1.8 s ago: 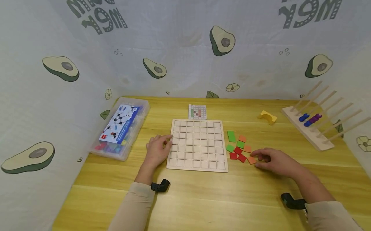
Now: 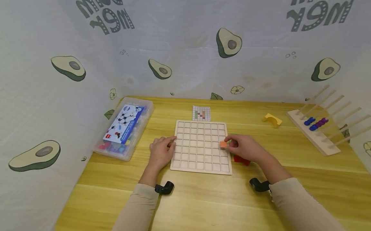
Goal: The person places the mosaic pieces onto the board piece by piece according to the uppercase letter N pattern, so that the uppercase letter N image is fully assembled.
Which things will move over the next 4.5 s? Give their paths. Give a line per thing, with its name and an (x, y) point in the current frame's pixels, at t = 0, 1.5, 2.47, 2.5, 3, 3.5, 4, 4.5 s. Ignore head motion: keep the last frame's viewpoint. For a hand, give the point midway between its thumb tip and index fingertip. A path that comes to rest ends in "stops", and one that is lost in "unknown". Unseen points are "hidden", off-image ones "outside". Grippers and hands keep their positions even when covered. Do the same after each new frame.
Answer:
orange square tile: (223, 145) (208, 138) stops
right hand: (232, 147) (219, 138) (258, 142) stops

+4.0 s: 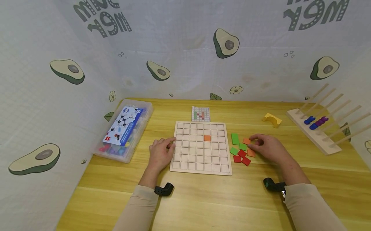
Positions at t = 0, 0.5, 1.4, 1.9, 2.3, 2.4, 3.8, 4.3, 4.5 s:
orange square tile: (247, 141) (247, 139) (226, 141) (211, 145) (207, 144) stops
right hand: (257, 143) (257, 141) (235, 143) (221, 146) (217, 146) (217, 145) (231, 152) (252, 152) (257, 153)

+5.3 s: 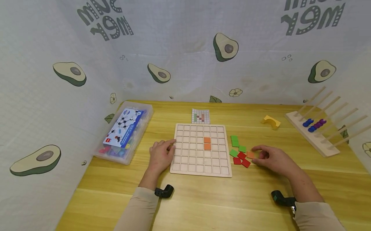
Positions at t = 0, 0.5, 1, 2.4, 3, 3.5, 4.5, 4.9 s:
orange square tile: (250, 155) (251, 155) (251, 155) (213, 155) (208, 153) stops
right hand: (259, 156) (260, 157) (260, 157) (222, 157) (216, 155) (216, 155) (231, 160) (242, 163)

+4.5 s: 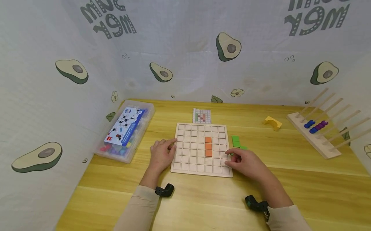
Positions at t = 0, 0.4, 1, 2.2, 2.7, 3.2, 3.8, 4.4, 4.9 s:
red square tile: (247, 164) (247, 164) (247, 164) (247, 163) (246, 163) (237, 158) (218, 159) (210, 160) (209, 160)
right hand: (232, 160) (243, 164) (252, 165) (255, 167) (255, 167) (244, 162) (226, 163) (216, 163) (216, 164)

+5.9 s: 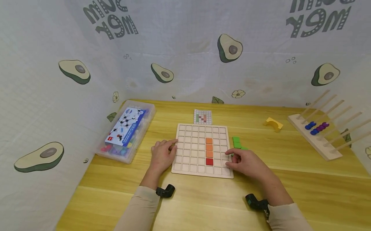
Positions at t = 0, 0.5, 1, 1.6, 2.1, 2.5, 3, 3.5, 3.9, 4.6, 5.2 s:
red square tile: (243, 157) (243, 157) (243, 157) (243, 157) (243, 157) (244, 157) (243, 154) (232, 152) (220, 154) (204, 155) (202, 153)
right hand: (233, 161) (247, 162) (254, 161) (254, 162) (253, 162) (253, 161) (252, 158) (241, 156) (229, 157) (213, 157) (211, 156)

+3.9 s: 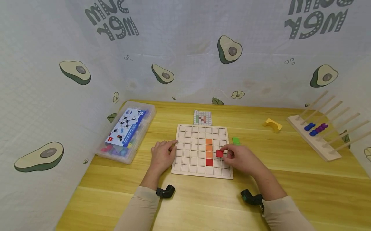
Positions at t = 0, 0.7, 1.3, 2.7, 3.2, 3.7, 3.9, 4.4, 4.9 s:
red square tile: (220, 154) (204, 155) stops
right hand: (229, 157) (213, 158) (211, 156) (235, 164) (248, 166) stops

